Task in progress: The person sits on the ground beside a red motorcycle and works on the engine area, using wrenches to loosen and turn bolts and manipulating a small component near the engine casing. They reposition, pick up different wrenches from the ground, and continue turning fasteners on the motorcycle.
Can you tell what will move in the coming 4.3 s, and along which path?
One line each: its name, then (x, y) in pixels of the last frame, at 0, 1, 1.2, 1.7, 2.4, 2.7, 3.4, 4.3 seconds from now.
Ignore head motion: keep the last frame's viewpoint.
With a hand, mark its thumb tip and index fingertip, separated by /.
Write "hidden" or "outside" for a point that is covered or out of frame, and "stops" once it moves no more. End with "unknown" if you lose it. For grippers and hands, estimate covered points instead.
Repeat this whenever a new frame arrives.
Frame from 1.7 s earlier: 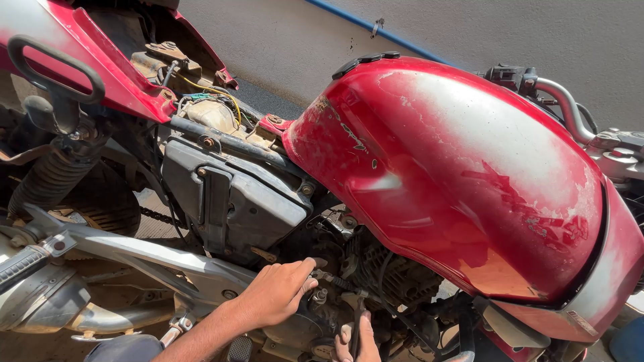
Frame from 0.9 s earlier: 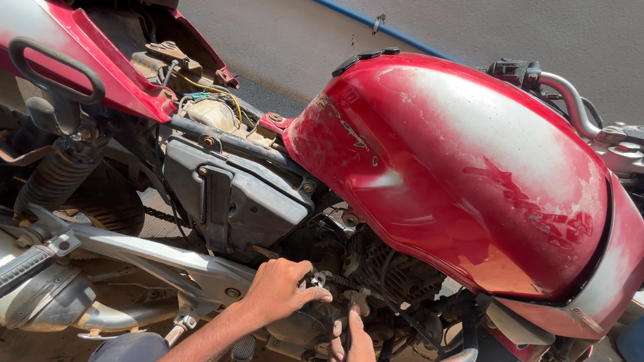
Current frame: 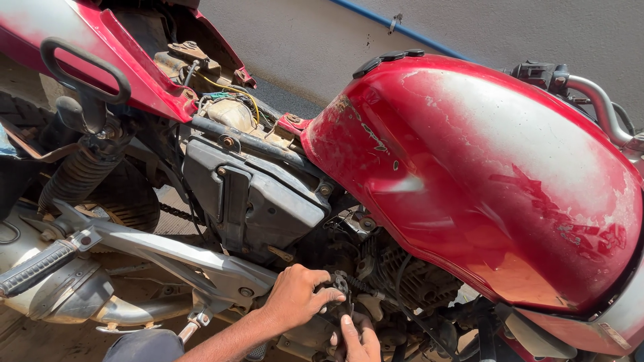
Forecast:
flat steel multi-jaw wrench: (350, 314) (361, 314) (370, 317) (364, 317) (358, 315) (366, 314) (359, 315) (366, 317)
left hand: (344, 294)/(322, 298) (342, 284)/(330, 292) (340, 284)/(323, 297) (339, 287)/(330, 299) (337, 285)/(323, 294) (330, 308)/(320, 292) (323, 292)/(317, 285) (341, 311)/(317, 306)
right hand: (347, 317)/(342, 315) (361, 320)/(370, 309) (376, 342)/(377, 311) (366, 319)/(374, 314) (370, 316)/(366, 318) (376, 316)/(374, 316) (367, 315)/(369, 323) (374, 318)/(372, 317)

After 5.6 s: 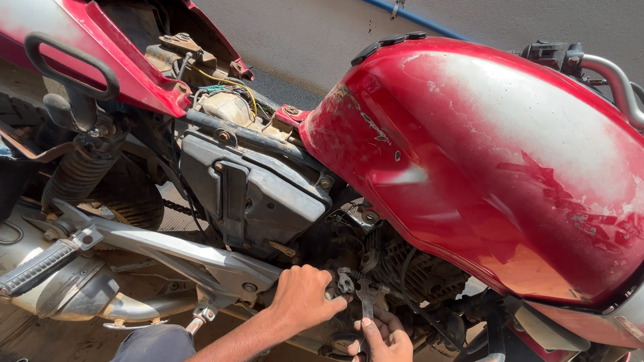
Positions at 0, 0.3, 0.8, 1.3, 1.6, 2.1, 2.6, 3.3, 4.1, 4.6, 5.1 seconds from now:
flat steel multi-jaw wrench: (367, 310) (368, 309) (361, 310) (373, 310) (376, 309) (366, 301) (376, 299) (371, 304) (396, 287) (403, 292) (366, 301)
left hand: (339, 301)/(317, 299) (340, 302)/(317, 297) (338, 299)/(321, 292) (339, 297)/(328, 292) (336, 295)/(328, 286) (335, 296)/(329, 290) (335, 281)/(329, 272) (334, 258)/(327, 269) (338, 252)/(329, 271) (341, 261)/(340, 269) (335, 248)/(327, 271)
right hand: (367, 315)/(372, 313) (366, 315)/(372, 311) (360, 318)/(368, 308) (364, 313)/(366, 314) (362, 308)/(363, 306) (358, 302)/(355, 292) (365, 312)/(381, 298) (377, 321)/(380, 300) (399, 310)/(408, 292) (401, 310)/(414, 292) (374, 330)/(368, 297)

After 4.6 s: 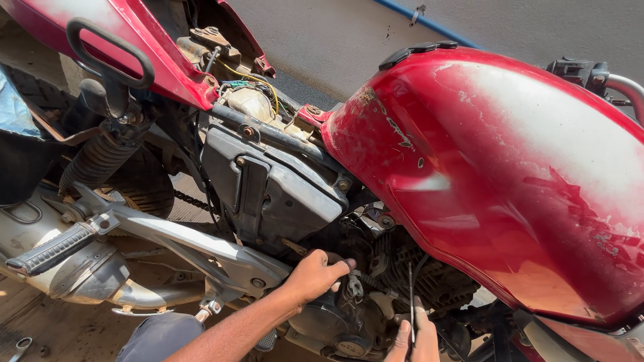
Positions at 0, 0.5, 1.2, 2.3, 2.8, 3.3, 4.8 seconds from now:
flat steel multi-jaw wrench: (412, 300) (373, 306) (367, 301) (370, 305) (405, 303) (390, 299) (391, 313)
left hand: (352, 264)/(349, 272) (346, 250)/(336, 273) (346, 246)/(333, 273) (343, 245)/(340, 261) (350, 261)/(349, 279) (348, 262)/(332, 288) (355, 275)/(334, 299)
right hand: (409, 318)/(423, 301) (379, 336)/(376, 302) (377, 343)/(369, 300) (371, 330)/(377, 301) (385, 328)/(397, 299) (391, 324)/(400, 302) (397, 323)/(399, 322)

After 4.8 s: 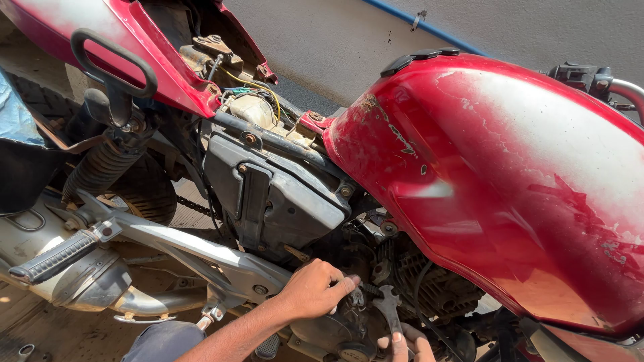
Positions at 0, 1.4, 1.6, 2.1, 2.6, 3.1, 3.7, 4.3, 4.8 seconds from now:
flat steel multi-jaw wrench: (392, 317) (378, 314) (403, 317) (374, 313) (386, 313) (392, 322) (382, 319) (383, 297) (379, 296)
left hand: (357, 280)/(336, 304) (352, 257)/(330, 285) (352, 256)/(329, 283) (354, 261)/(325, 285) (346, 278)/(347, 276) (341, 280)/(346, 276) (356, 288)/(347, 280) (357, 290)/(352, 276) (353, 305)/(348, 279)
right hand: (398, 328)/(400, 326) (385, 330)/(387, 326) (394, 330)/(398, 323) (381, 329)/(389, 323) (390, 327)/(392, 325) (376, 324)/(381, 331) (380, 317)/(364, 312) (363, 302)/(362, 298) (362, 295)/(358, 297)

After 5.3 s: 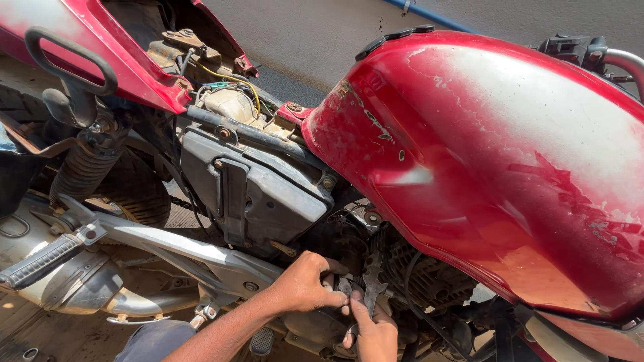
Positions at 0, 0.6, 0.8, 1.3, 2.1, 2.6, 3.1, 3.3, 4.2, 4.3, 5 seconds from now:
flat steel multi-jaw wrench: (371, 295) (383, 307) (381, 306) (365, 302) (393, 305) (375, 313) (412, 323) (368, 321) (375, 290) stops
left hand: (343, 299)/(348, 279) (344, 303)/(346, 280) (344, 299)/(340, 278) (343, 297)/(334, 283) (338, 253)/(339, 252) (338, 263)/(339, 264) (337, 268)/(340, 267) (336, 273)/(335, 272) (343, 308)/(335, 281) (342, 308)/(335, 279) (355, 311)/(349, 289)
right hand: (355, 293)/(346, 297) (367, 305)/(365, 297) (365, 308)/(363, 297) (351, 305)/(346, 305) (387, 315)/(398, 299) (378, 320)/(385, 310) (405, 332)/(414, 320) (379, 330)/(391, 316) (368, 292)/(377, 280) (367, 287)/(374, 281) (366, 286)/(372, 280)

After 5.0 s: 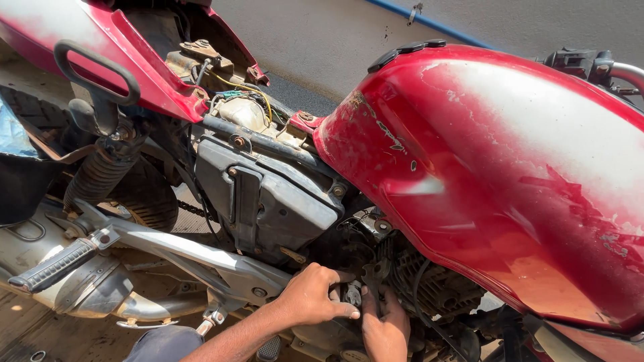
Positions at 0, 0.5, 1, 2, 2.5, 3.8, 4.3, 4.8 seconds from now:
flat steel multi-jaw wrench: (374, 290) (384, 286) (386, 288) (390, 311) (382, 314) (368, 318) (365, 319) (350, 326)
left hand: (355, 314)/(350, 292) (357, 305)/(344, 290) (359, 302)/(343, 285) (356, 305)/(340, 295) (353, 310)/(335, 306) (340, 315)/(325, 307) (339, 318)/(323, 309) (333, 310)/(323, 304)
right hand: (366, 289)/(372, 283) (380, 285)/(376, 287) (381, 293)/(379, 294) (385, 311)/(386, 309) (378, 321)/(379, 316) (368, 316)/(359, 323) (369, 313)/(357, 326) (362, 297)/(344, 312)

